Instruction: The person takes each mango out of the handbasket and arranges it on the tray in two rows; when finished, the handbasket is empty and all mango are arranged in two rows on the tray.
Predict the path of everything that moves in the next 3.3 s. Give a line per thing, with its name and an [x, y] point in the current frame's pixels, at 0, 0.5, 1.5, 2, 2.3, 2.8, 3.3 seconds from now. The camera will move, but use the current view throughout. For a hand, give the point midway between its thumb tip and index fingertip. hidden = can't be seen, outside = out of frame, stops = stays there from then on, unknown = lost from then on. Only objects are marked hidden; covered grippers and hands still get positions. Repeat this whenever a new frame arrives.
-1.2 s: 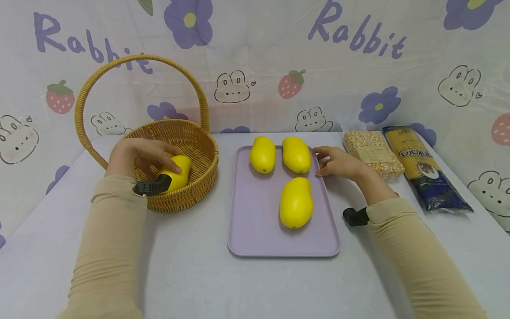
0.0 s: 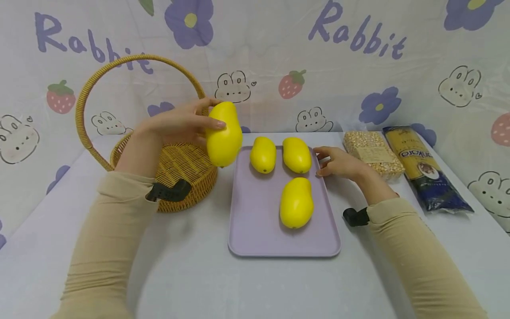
yellow mango: [224, 134] [247, 151] [262, 183] [262, 193] [262, 198] [262, 201] [261, 202]
left hand: [234, 120] [255, 135] [269, 164] [269, 175] [269, 177] [269, 182] [269, 184]

